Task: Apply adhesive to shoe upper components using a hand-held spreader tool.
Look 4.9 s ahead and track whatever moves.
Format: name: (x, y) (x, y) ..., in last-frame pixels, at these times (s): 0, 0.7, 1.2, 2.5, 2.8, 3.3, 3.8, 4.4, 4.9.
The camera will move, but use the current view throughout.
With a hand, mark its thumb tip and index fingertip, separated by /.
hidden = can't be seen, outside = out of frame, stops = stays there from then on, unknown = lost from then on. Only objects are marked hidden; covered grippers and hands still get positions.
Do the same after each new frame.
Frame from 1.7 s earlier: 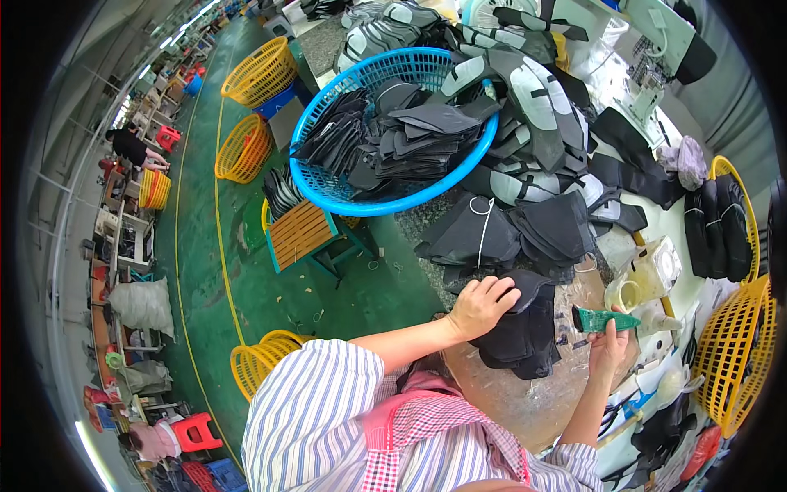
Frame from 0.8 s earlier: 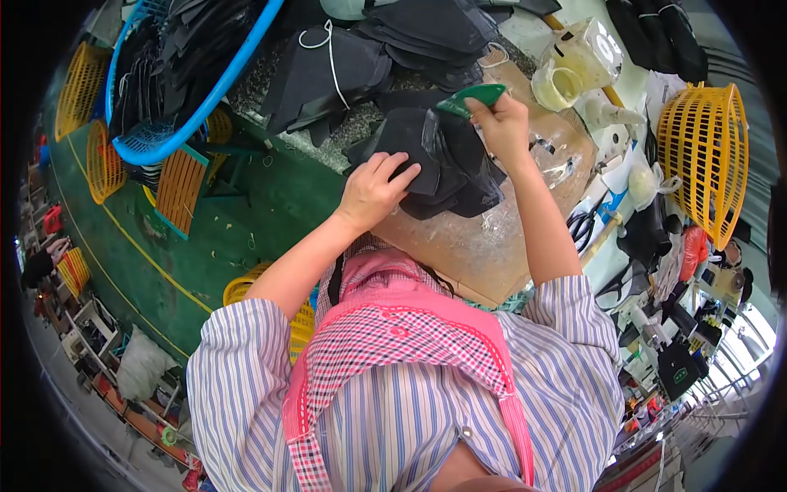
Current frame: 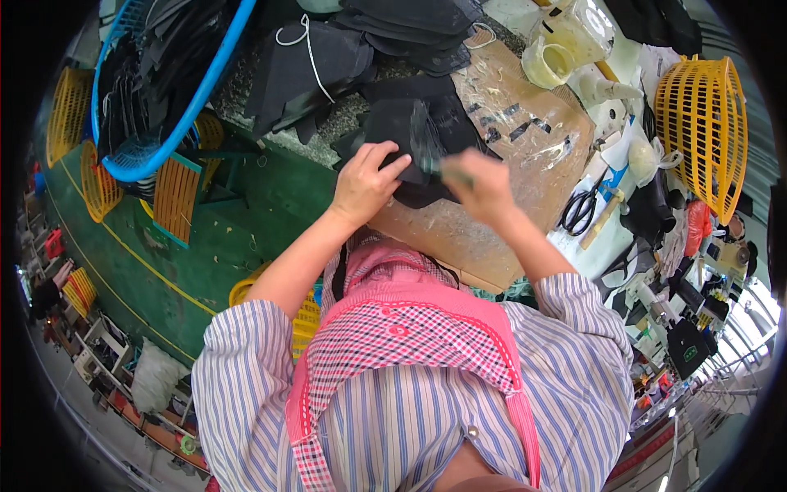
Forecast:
green plastic glue spreader: (445, 172) (581, 94) (467, 100) (518, 94) (566, 70) (536, 103) (490, 116) (508, 71) (483, 181)
black fabric shoe piece: (403, 138) (409, 26) (399, 10) stops
black fabric shoe piece: hidden (414, 150) (414, 150) (438, 142) (427, 160) (432, 126) stops
left hand: (395, 182)/(409, 160) (404, 7)/(382, 3) (393, 152)/(381, 117) (425, 124)/(424, 112) (384, 172)/(401, 164) (418, 161)/(425, 154) (418, 161)/(425, 151) (410, 160)/(419, 152) (413, 157)/(420, 148)
right hand: (454, 166)/(457, 158) (584, 90)/(583, 90) (467, 108)/(466, 97) (518, 99)/(518, 96) (574, 70)/(580, 70) (537, 103)/(536, 99) (482, 132)/(488, 122) (505, 66)/(504, 67) (488, 182)/(487, 174)

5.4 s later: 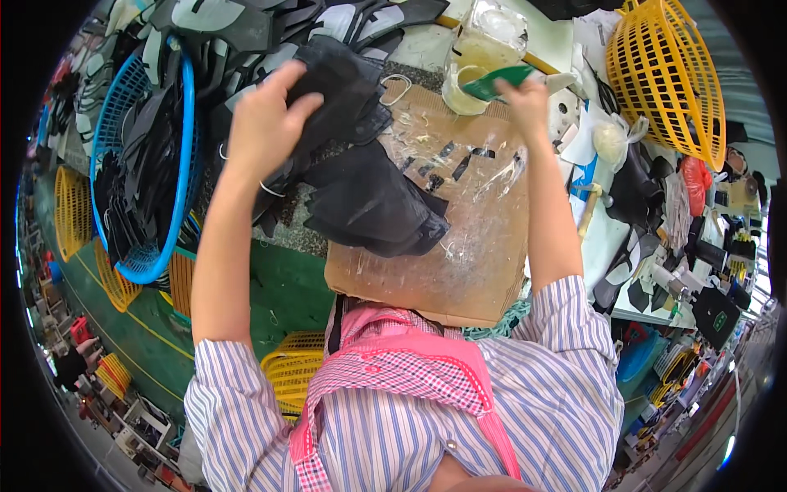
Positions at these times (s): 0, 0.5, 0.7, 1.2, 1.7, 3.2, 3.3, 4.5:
green plastic glue spreader: (494, 82) (415, 147) (409, 144) (461, 165) (456, 180) (496, 80) (491, 80) (427, 185)
black fabric shoe piece: (330, 92) (305, 90) (305, 90) (305, 90) (305, 90) hidden hidden hidden
black fabric shoe piece: (366, 209) (366, 209) (366, 209) (375, 207) (372, 204) (302, 94) stops
left hand: (320, 98)/(305, 72) (362, 212)/(342, 173) (364, 211)/(346, 169) (360, 198)/(351, 185) (362, 187)/(348, 169) (366, 246)/(369, 236) (357, 256)/(362, 244) (377, 247)/(380, 232)
right hand: (495, 86)/(501, 82) (421, 147)/(419, 140) (416, 145)/(413, 136) (462, 173)/(456, 165) (459, 178)/(456, 166) (522, 80)/(525, 72) (514, 78)/(516, 70) (428, 197)/(425, 191)

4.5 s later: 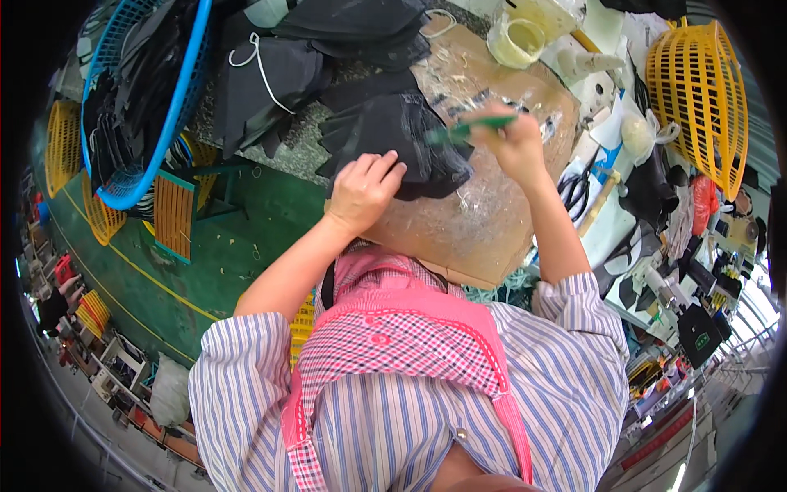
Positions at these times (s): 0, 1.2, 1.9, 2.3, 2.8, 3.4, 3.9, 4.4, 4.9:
green plastic glue spreader: (465, 128) (546, 79) (442, 114) (484, 101) (450, 157) (549, 52) (485, 101) (499, 122) (515, 92)
black fabric shoe piece: hidden (402, 155) (397, 173) (352, 78) (387, 137) (368, 116) (352, 11) stops
black fabric shoe piece: hidden hidden hidden hidden hidden hidden (393, 143) (415, 155) (394, 133)
left hand: (394, 183)/(401, 168) (381, 166)/(372, 116) (382, 180)/(370, 161) (324, 125)/(317, 124) (384, 184)/(386, 179) (358, 120)/(364, 105) (369, 52)/(367, 28) (377, 157)/(378, 151) (387, 173)/(392, 163)
right hand: (462, 140)/(461, 134) (551, 86)/(548, 77) (445, 111)/(450, 106) (484, 99)/(486, 96) (455, 146)/(455, 140) (556, 55)/(555, 56) (495, 93)/(493, 91) (502, 122)/(502, 115) (525, 82)/(524, 84)

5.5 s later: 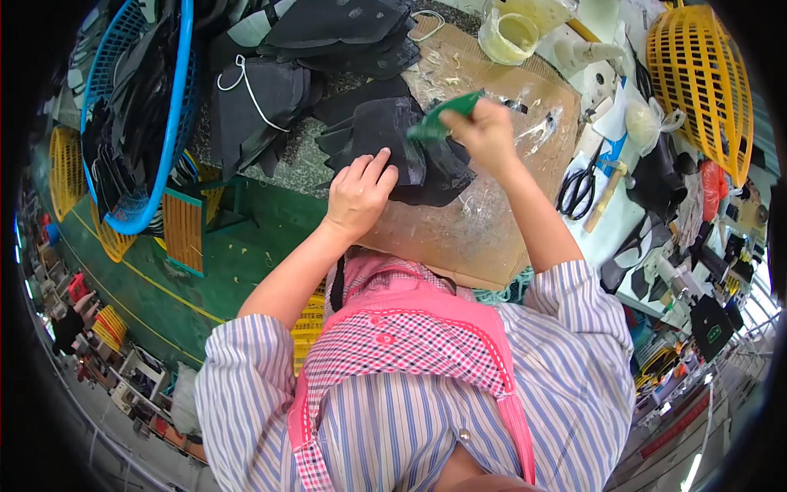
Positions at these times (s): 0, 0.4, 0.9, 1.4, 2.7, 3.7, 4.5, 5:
green plastic glue spreader: (443, 118) (480, 103) (553, 110) (548, 69) (445, 88) (430, 115) (493, 122) (476, 108)
black fabric shoe piece: (389, 141) (333, 31) (334, 23) (334, 23) (334, 23) hidden hidden hidden
black fabric shoe piece: hidden (396, 163) (396, 163) (422, 165) (394, 141) (334, 26) stops
black fabric shoe piece: hidden hidden hidden hidden hidden (385, 158) (406, 169) (401, 157)
left hand: (386, 183)/(390, 173) (319, 14)/(302, 5) (400, 176)/(388, 136) (405, 169)/(396, 144) (386, 192)/(390, 186) (301, 8)/outside (385, 192)/(383, 165) (363, 159)/(365, 159)
right hand: (444, 131)/(449, 130) (487, 96)/(487, 95) (551, 109)/(550, 107) (566, 63)/(561, 67) (445, 102)/(447, 100) (442, 129)/(439, 118) (502, 114)/(494, 110) (474, 116)/(467, 116)

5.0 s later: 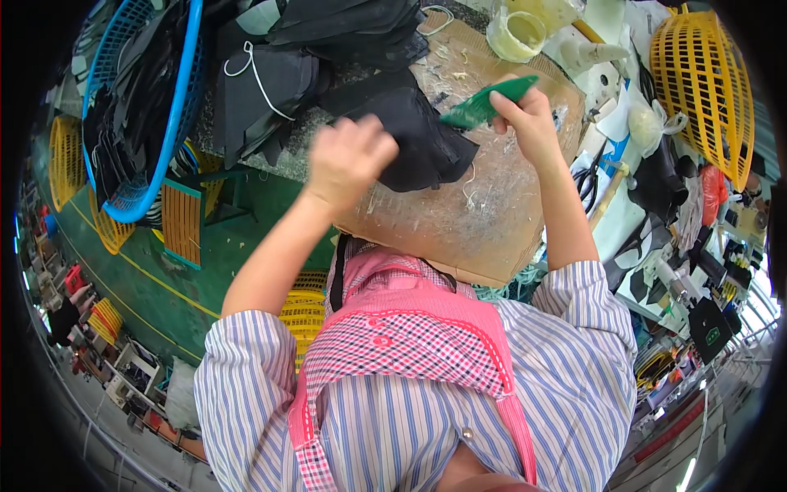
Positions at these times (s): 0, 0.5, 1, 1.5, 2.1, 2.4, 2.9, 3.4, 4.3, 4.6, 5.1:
green plastic glue spreader: (487, 103) (472, 152) (564, 52) (494, 94) (551, 48) (580, 55) (446, 106) (442, 115) (587, 51) (465, 113) (484, 85)
black fabric shoe piece: (412, 148) (398, 135) (389, 138) outside outside outside hidden hidden hidden hidden hidden
black fabric shoe piece: hidden hidden hidden (402, 146) (402, 146) (398, 154) (391, 136) (391, 136) outside (340, 9) (340, 9)
left hand: (373, 149)/(375, 148) (394, 178)/(397, 172) (382, 119)/(379, 117) (376, 94)/(370, 58) (387, 145)/(383, 124) (373, 173)/(358, 160) (380, 174)/(398, 147) (382, 174)/(398, 148) (347, 30)/outside (400, 155)/(383, 108) (401, 147)/(389, 115)
right hand: (485, 112)/(478, 111) (464, 137)/(463, 132) (554, 60)/(553, 62) (500, 88)/(497, 90) (542, 53)/(544, 58) (589, 48)/(583, 54) (450, 104)/(452, 105) (448, 122)/(450, 116) (586, 47)/(581, 54) (475, 100)/(475, 99) (485, 99)/(483, 91)

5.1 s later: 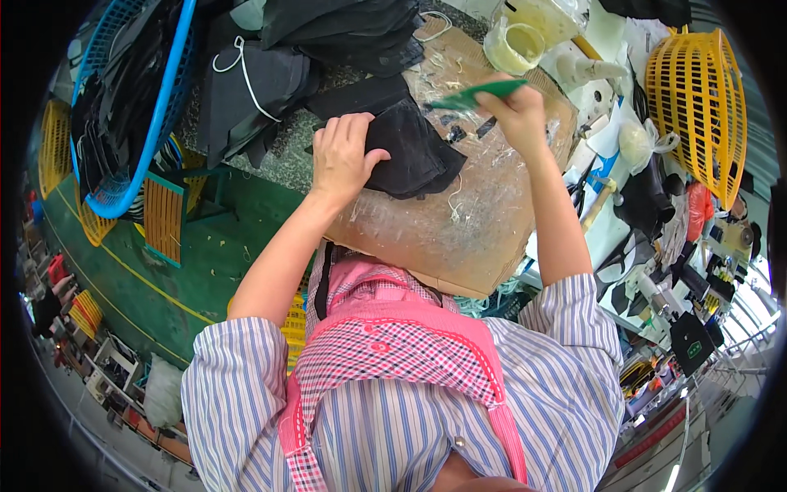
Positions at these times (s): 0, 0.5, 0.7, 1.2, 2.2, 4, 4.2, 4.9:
green plastic glue spreader: (475, 95) (558, 64) (571, 55) (463, 166) (436, 150) (421, 197) (464, 118) (437, 135)
black fabric shoe piece: (401, 154) (424, 159) (421, 156) (411, 156) (387, 144) (312, 5) outside (316, 3)
left hand: (386, 155)/(375, 121) (380, 158)/(379, 145) (376, 157)/(369, 141) (379, 150)/(381, 135) (374, 187)/(386, 165) outside outside (367, 195)/(375, 168)
right hand: (475, 109)/(473, 101) (550, 73)/(550, 68) (572, 59)/(569, 59) (461, 161)/(437, 144) (451, 135)/(451, 130) (419, 194)/(420, 180) (470, 116)/(465, 114) (445, 131)/(448, 126)

